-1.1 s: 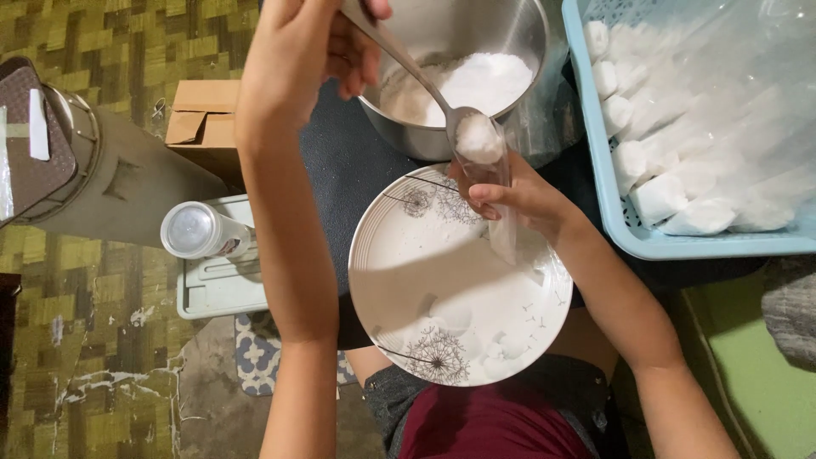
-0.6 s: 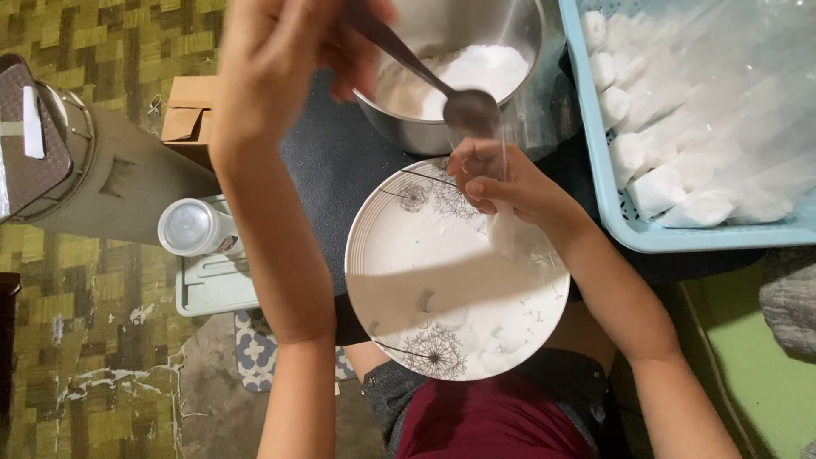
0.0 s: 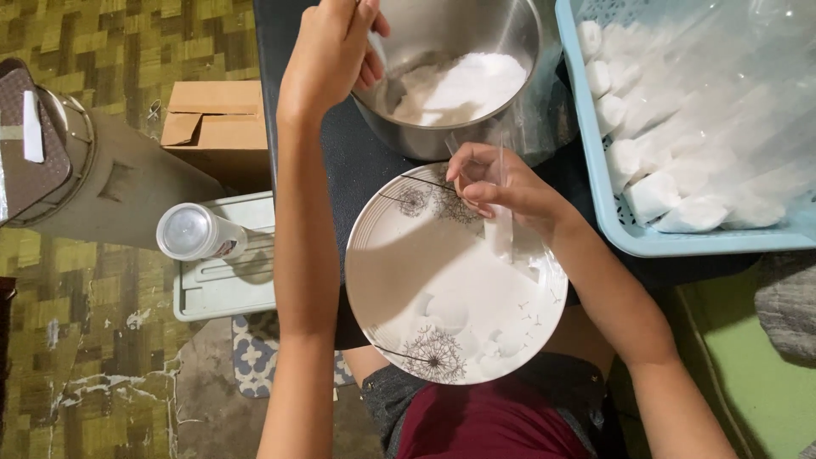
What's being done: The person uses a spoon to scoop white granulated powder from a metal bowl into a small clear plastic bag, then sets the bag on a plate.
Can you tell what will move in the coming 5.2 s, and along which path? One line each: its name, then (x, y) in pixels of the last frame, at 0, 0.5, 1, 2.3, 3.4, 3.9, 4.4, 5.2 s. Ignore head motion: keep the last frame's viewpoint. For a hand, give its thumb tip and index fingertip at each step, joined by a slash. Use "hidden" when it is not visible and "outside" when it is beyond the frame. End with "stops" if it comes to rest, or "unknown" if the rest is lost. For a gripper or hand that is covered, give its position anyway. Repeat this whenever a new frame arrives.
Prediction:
metal spoon: (380, 54) (406, 70) (401, 62) (396, 88) (432, 123) (343, 61) (395, 63) (390, 73)
small clear plastic bag: (497, 207) (499, 209) (497, 210) (491, 207) (487, 207) (545, 226) (549, 240) (481, 227)
left hand: (364, 5)/(376, 32) outside/(353, 18) outside/(304, 32) outside/(329, 14) (395, 53)/(430, 95) (79, 13)/outside (232, 12)/(276, 22) outside/(370, 35)
right hand: (462, 193)/(454, 183) (461, 196)/(450, 182) (462, 197)/(449, 179) (477, 200)/(439, 177) (461, 211)/(446, 193) (572, 179)/(534, 210) (553, 200)/(517, 186) (439, 220)/(437, 213)

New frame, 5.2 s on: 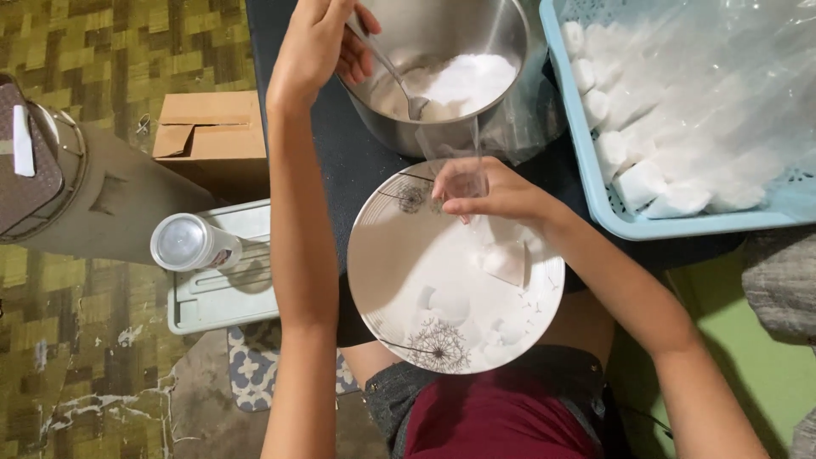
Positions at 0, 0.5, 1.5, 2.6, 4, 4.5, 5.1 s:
metal spoon: (390, 70) (373, 46) (393, 87) (357, 26) (386, 99) (364, 103) (364, 103)
small clear plastic bag: (482, 214) (484, 210) (484, 218) (610, 171) hidden hidden hidden
left hand: outside/(371, 35) outside/(292, 1) outside/(338, 18) outside/(224, 48) (364, 46)/(380, 81) (364, 203)/(365, 219) (470, 256)/(441, 185)
right hand: (441, 209)/(439, 202) (450, 203)/(445, 194) (443, 206)/(443, 197) (809, 66)/(706, 110) unknown

